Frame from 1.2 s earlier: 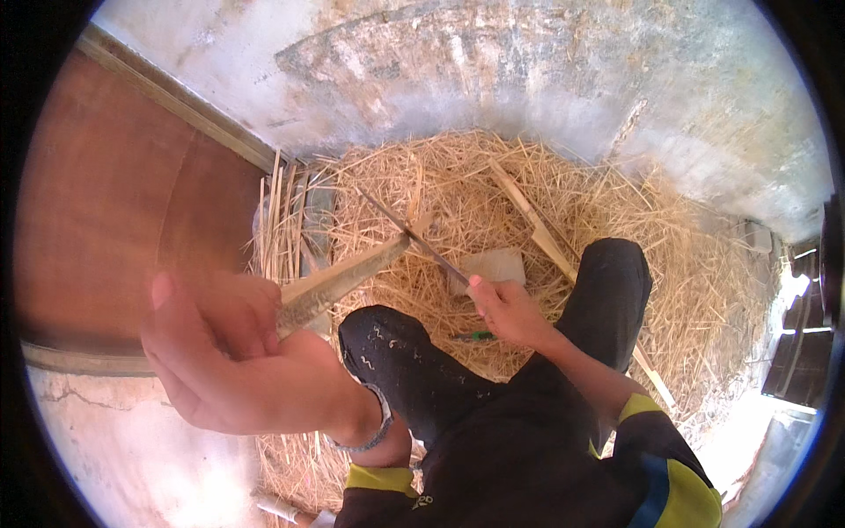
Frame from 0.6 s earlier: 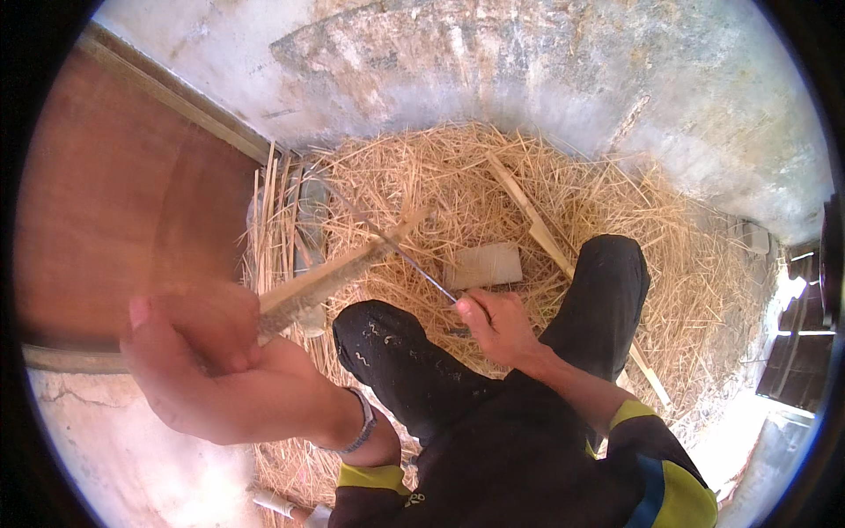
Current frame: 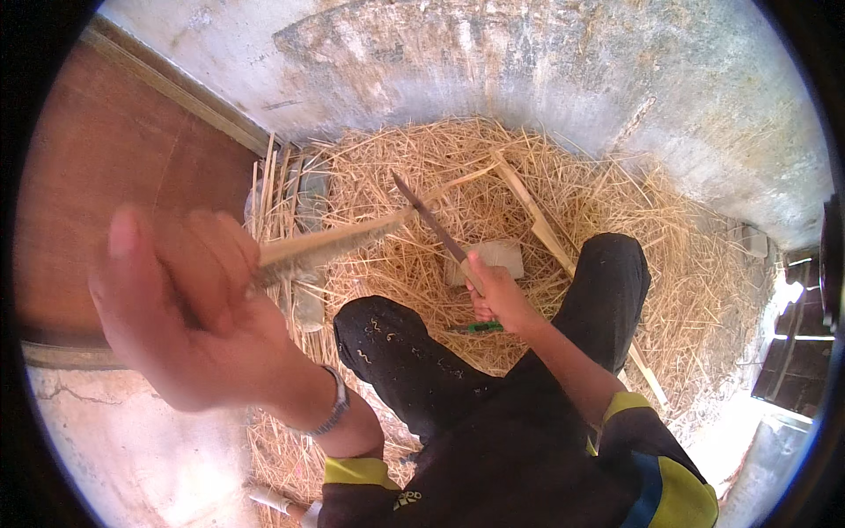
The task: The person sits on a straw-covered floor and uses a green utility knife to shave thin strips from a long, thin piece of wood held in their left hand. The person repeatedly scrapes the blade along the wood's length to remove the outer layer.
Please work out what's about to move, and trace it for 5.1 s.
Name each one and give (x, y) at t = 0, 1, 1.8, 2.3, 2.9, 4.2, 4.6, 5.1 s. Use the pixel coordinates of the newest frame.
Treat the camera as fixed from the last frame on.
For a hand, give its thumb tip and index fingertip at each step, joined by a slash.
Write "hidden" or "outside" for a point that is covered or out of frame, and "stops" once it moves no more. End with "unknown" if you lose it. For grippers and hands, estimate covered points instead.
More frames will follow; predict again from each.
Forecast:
long bamboo strip: (337, 242) (292, 187) (291, 159) (315, 138) (291, 157) (267, 250) (271, 249) (297, 293)
machete with wooden handle: (441, 234) (393, 184) (411, 198) (446, 206) (465, 242) (437, 226) (439, 225) (453, 223)
left hand: (108, 291)/(141, 211) (135, 49)/(140, 131) (163, 4)/(149, 84) outside/(163, 54) (127, 67)/(126, 101) (95, 259)/(112, 289) (101, 273)/(107, 271) (110, 359)/(142, 402)
right hand: (472, 256)/(471, 294) (449, 232)/(453, 256) (442, 236)/(449, 260) (467, 221)/(467, 245) (483, 255)/(484, 283) (452, 241)/(472, 258) (459, 240)/(471, 264) (486, 284)/(490, 279)

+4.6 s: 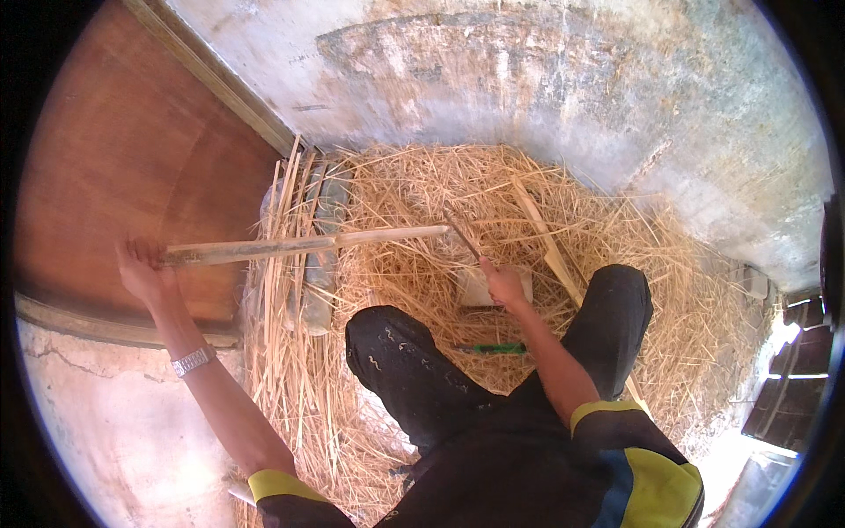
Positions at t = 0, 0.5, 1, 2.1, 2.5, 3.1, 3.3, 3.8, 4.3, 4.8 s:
long bamboo strip: (301, 244) (336, 288) (379, 334) (375, 368) (382, 360) (382, 352) (385, 357) (391, 365) (373, 374) (382, 358)
green utility knife: (490, 348) (490, 348) (485, 341) (360, 420) (356, 411) (372, 385) (367, 398) (374, 440) (377, 402) (379, 405)
left hand: (122, 237)/(129, 237) (131, 322)/(160, 373) (226, 466)/(269, 477) (268, 499)/(325, 501) (270, 504)/(329, 500) (262, 495)/(324, 497) (265, 499)/(329, 500) (288, 501)/(330, 494) (315, 509)/(337, 501) (308, 510)/(327, 504)
right hand: (479, 260)/(488, 285) (499, 306)/(503, 301) (500, 344)/(499, 334) (422, 424)/(416, 403) (423, 417)/(426, 398) (420, 403)/(431, 387) (420, 408)/(428, 394) (424, 424)/(440, 407) (437, 386)/(455, 376) (418, 408)/(440, 393)

